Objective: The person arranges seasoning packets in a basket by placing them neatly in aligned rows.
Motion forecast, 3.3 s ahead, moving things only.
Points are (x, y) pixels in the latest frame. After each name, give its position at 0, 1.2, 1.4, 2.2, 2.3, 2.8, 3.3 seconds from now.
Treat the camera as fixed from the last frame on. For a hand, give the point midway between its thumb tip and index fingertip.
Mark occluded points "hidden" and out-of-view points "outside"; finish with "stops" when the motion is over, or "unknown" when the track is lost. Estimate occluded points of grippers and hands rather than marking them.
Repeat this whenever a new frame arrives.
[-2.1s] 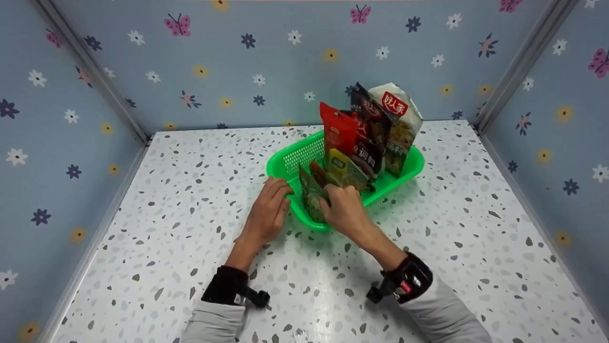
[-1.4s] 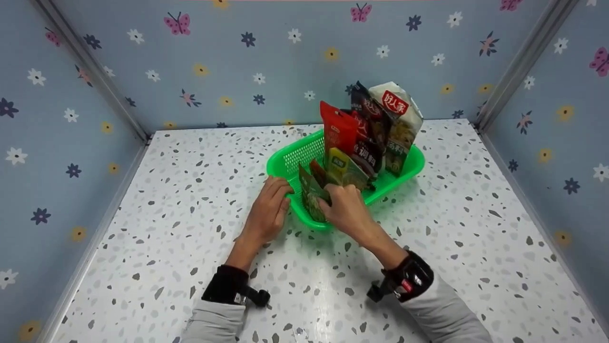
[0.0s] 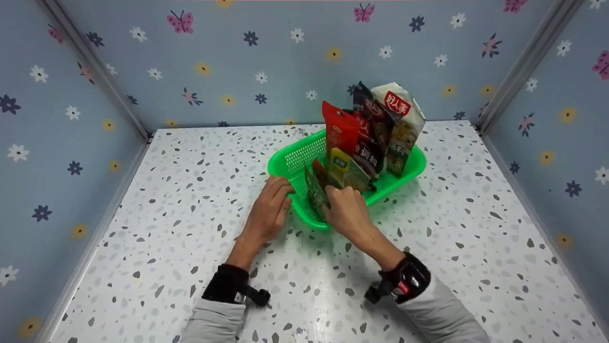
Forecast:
right hand: (320, 200) (314, 196) (314, 194) (322, 182) (325, 180) (348, 177) (381, 185)

